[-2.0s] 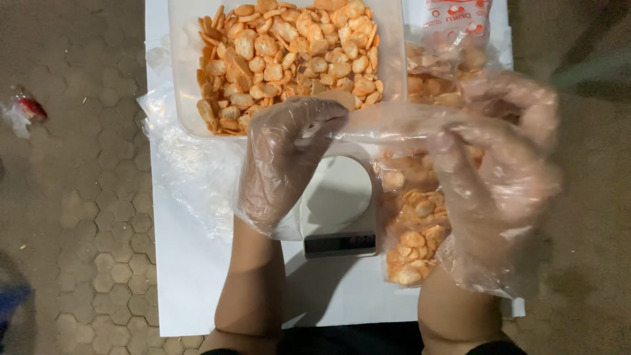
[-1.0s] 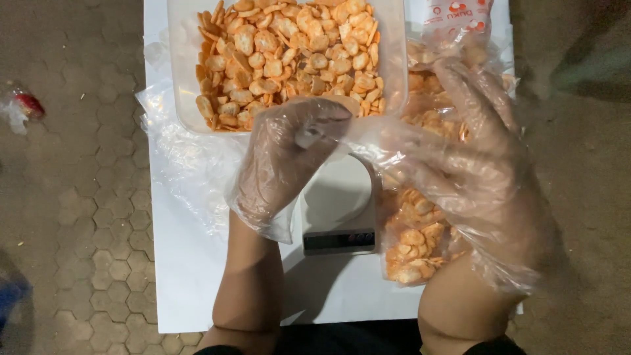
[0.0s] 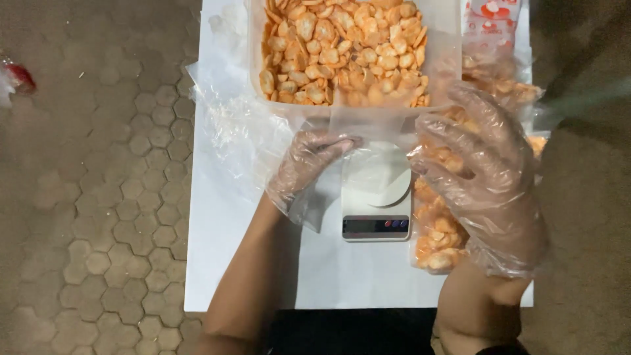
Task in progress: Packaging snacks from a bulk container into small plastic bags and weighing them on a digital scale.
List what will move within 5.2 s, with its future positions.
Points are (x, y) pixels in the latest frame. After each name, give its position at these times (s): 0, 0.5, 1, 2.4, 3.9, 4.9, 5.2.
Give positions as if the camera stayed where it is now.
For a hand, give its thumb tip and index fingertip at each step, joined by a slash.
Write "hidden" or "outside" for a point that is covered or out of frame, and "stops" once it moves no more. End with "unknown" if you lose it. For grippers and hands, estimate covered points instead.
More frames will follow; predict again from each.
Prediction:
handful of orange snack chips: hidden hidden hidden hidden (422, 66) (383, 90) hidden
left hand: (352, 145)/(361, 137) (349, 138)/(361, 129) (343, 131)/(354, 127) stops
right hand: (415, 150)/(428, 111) (404, 128)/(408, 72) (359, 69)/(348, 24) (387, 88)/(378, 62) (418, 69)/(412, 47) (397, 101)/(394, 73) (359, 195)/(354, 184)

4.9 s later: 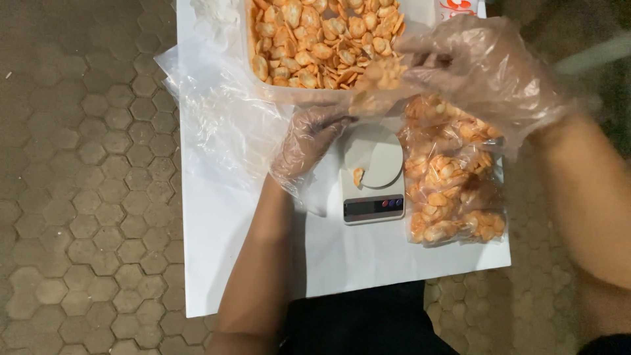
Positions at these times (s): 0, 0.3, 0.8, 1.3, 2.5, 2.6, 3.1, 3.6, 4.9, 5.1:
left hand: (345, 122)/(356, 115) (344, 121)/(355, 114) (350, 121)/(357, 107) (343, 122)/(353, 113) (345, 119)/(354, 101) (345, 119)/(353, 103) (347, 118)/(357, 107) (344, 117)/(352, 102) (339, 117)/(349, 108) (340, 118)/(347, 109)
right hand: (405, 80)/(400, 55) (370, 177)/(360, 168) (370, 150)/(370, 135) (392, 49)/(397, 18) (395, 43)/(397, 29) (402, 37)/(407, 23) (409, 71)/(415, 51) (402, 80)/(414, 58) (369, 30)/(364, 26) (397, 28)/(397, 24)

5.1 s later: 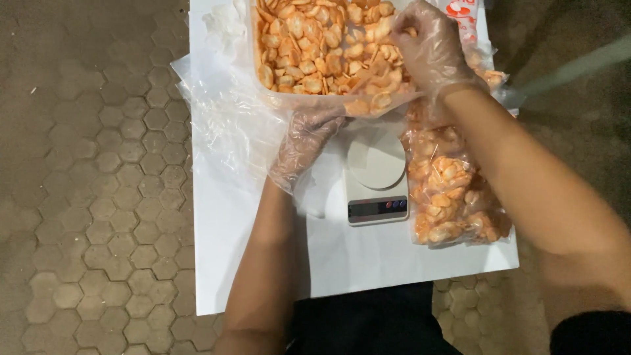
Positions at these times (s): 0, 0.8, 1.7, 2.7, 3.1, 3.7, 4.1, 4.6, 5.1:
small clear plastic snack bag: (379, 91) (379, 93) (377, 94) (382, 98) (383, 99) (420, 112) (446, 153) (409, 195) (390, 169)
left hand: (343, 121)/(350, 112) (344, 120)/(353, 112) (344, 117)/(352, 123) (345, 118)/(353, 118) (347, 118)/(357, 113) (332, 106)/(361, 109) (334, 114)/(359, 110) (390, 221)/(400, 187) (388, 170)/(386, 163)
right hand: (397, 34)/(396, 30) (397, 61)/(395, 34) (383, 48)/(376, 41) (390, 91)/(403, 82) (392, 135)/(396, 105) (464, 102)/(463, 92) (483, 140)/(504, 115) (463, 195)/(456, 194) (403, 187)/(386, 161)

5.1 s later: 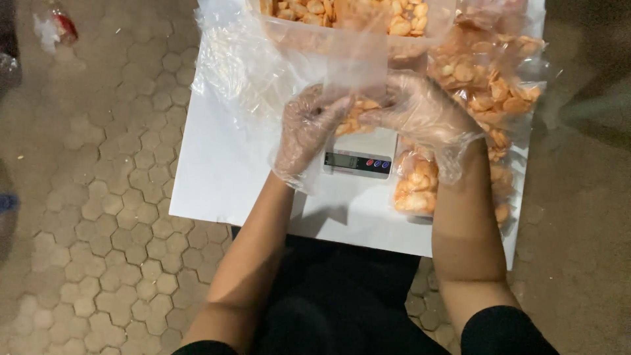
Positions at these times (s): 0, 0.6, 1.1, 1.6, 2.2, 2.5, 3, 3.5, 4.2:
small clear plastic snack bag: (355, 104) (367, 85) (367, 85) (370, 85) (325, 84) (310, 81) (315, 79) (314, 73) (313, 68)
left hand: (350, 101)/(353, 97) (289, 66)/(310, 75) (291, 61)/(315, 77) (346, 80)/(343, 76) (314, 99)/(303, 80) (297, 96)/(285, 85) stops
right hand: (358, 119)/(347, 90) (397, 73)/(403, 41) (445, 42)/(448, 51) (417, 76)/(414, 66) (429, 61)/(425, 51) (412, 54)/(414, 45) outside outside outside

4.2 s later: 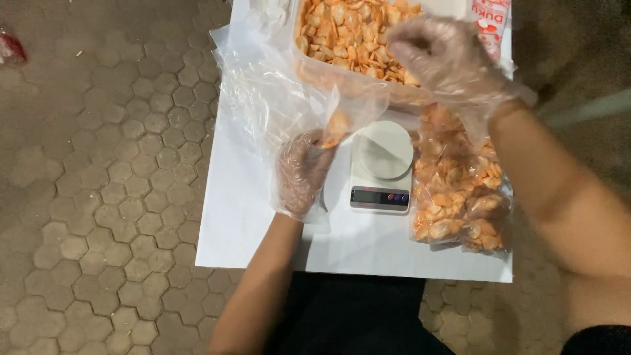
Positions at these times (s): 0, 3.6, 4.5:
small clear plastic snack bag: (345, 116) (405, 138) (399, 128)
left hand: (331, 144)/(322, 135) (337, 139)/(342, 157) (400, 143)/(395, 147)

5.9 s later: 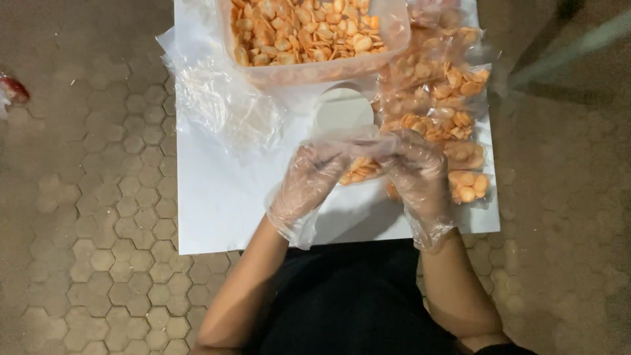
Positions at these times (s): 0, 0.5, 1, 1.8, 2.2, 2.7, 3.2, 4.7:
small clear plastic snack bag: (361, 164) (356, 187) (348, 194) (356, 183) (370, 202) (375, 211) (438, 95) (433, 89)
left hand: (358, 148)/(364, 138) (353, 174)/(368, 169) (346, 179)/(360, 174) (368, 196)/(371, 174) (382, 190)/(385, 183) (371, 192)/(369, 190) (301, 159)/(297, 155) (190, 104)/(180, 98)
right hand: (364, 151)/(364, 144) (366, 160)/(376, 162) (375, 193)/(363, 180) (389, 182)/(377, 164) (371, 193)/(370, 177) (375, 230)/(375, 208) (426, 104)/(437, 86) (493, 128)/(494, 120)

